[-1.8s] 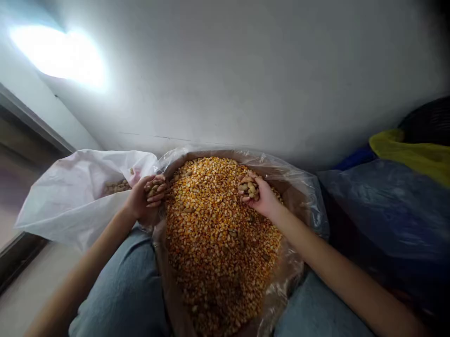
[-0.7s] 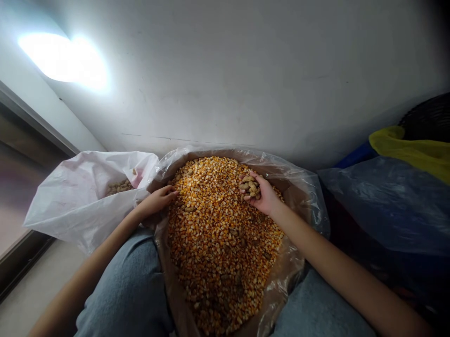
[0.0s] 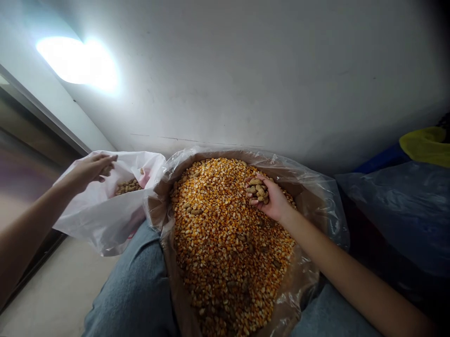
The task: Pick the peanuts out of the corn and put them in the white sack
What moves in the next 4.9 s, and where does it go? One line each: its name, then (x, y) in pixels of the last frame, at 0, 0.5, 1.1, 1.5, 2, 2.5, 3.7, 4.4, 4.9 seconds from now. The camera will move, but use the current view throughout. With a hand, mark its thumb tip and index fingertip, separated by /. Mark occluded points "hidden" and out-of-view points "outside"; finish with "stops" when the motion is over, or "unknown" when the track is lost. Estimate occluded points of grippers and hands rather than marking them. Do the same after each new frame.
left hand: (117, 159)/(115, 164) (180, 189)/(186, 180) (178, 199)/(182, 193) (202, 183)/(203, 186) (199, 187)/(205, 189) (201, 190)/(209, 188) (121, 159)/(110, 148) (195, 212)/(198, 212) (197, 206)/(205, 203)

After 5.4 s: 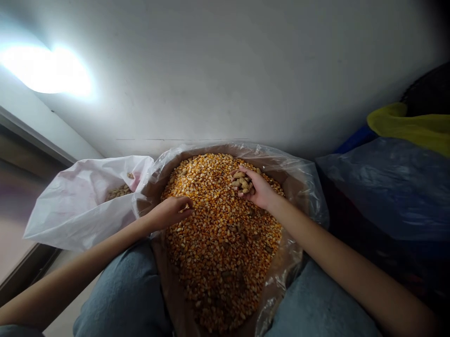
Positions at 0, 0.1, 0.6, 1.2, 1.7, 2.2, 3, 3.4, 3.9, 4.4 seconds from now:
handful of peanuts: hidden hidden hidden (229, 215) hidden hidden hidden hidden (225, 198) hidden
left hand: (193, 210)/(193, 211) (190, 199)/(190, 204) (225, 243)/(225, 249) (238, 211)/(232, 218) (238, 223)/(238, 223) (239, 230)/(240, 229) (241, 233)/(237, 233) (237, 231)/(237, 231) (232, 189)/(234, 195) (235, 209)/(233, 212)
right hand: (240, 169)/(233, 175) (240, 168)/(233, 174) (240, 168)/(231, 172) (240, 165)/(233, 171) (240, 165)/(233, 171) (240, 165)/(232, 171) (244, 164)/(237, 170) (246, 165)/(240, 169) stops

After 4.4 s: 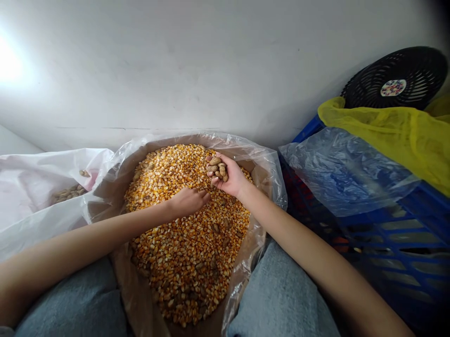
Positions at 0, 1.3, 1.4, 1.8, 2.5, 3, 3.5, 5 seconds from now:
handful of peanuts: (217, 169) (222, 166) (222, 166) (222, 168) (42, 146) hidden hidden hidden
left hand: (207, 201)/(204, 205) (216, 191)/(217, 192) unknown
right hand: (216, 154)/(209, 158) (223, 151)/(217, 153) (222, 151)/(216, 154) (222, 155)/(217, 154) (16, 117)/(20, 128) (204, 186)/(201, 181) (230, 194)/(223, 194) (241, 182)/(234, 185)

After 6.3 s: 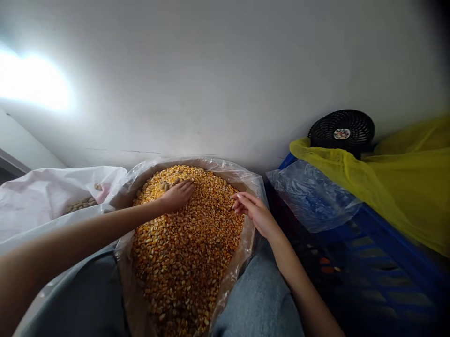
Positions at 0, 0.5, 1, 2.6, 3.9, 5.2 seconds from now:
left hand: (188, 196)/(197, 190) (216, 247)/(226, 238) (193, 224)/(206, 214) (209, 207)/(215, 197) (211, 212)/(216, 204) unknown
right hand: (238, 196)/(233, 199) (239, 196)/(233, 198) (241, 196)/(234, 198) (248, 195)/(241, 197) stops

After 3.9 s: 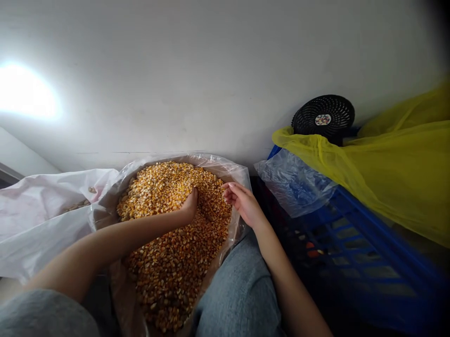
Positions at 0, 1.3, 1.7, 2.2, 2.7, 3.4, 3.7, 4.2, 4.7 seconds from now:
right hand: (231, 185)/(225, 188) (229, 186)/(224, 187) (226, 186)/(221, 189) (184, 197)/(183, 196) (185, 183)/(185, 183) (185, 178)/(183, 183) (173, 188)/(177, 194) (176, 230)/(188, 224) (182, 231)/(187, 224)

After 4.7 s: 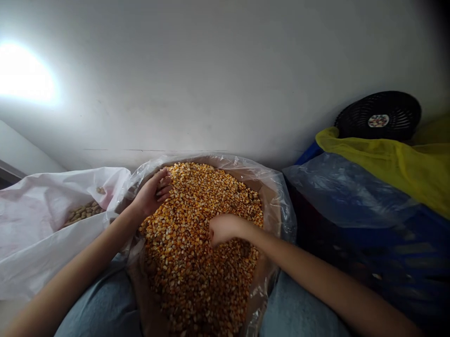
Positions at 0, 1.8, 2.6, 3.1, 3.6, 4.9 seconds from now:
small bunch of peanuts: hidden (183, 189) (142, 204) hidden hidden hidden
left hand: (170, 173)/(169, 180) (190, 179)/(194, 174) (149, 197)/(149, 196) (127, 198)/(131, 204) (122, 204)/(126, 207) (134, 208)/(134, 217)
right hand: (212, 245)/(219, 238) (244, 173)/(238, 183) (238, 173)/(233, 175) (218, 184)/(220, 189) (144, 220)/(145, 219) (159, 271)/(160, 271)

